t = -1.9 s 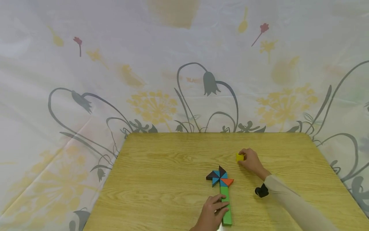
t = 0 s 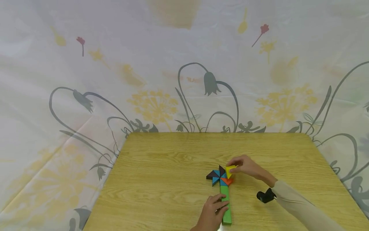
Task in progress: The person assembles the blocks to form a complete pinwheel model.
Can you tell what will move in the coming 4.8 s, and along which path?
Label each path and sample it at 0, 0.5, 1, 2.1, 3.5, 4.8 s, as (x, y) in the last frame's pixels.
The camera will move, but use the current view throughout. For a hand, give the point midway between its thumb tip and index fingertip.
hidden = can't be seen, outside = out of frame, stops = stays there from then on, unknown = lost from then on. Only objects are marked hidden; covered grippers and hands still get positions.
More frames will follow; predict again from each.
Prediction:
yellow triangular block: (230, 171) (220, 180) (216, 188) (215, 196) (215, 195) (217, 187)
right hand: (229, 168) (219, 177) (215, 185) (213, 193) (214, 190) (217, 176)

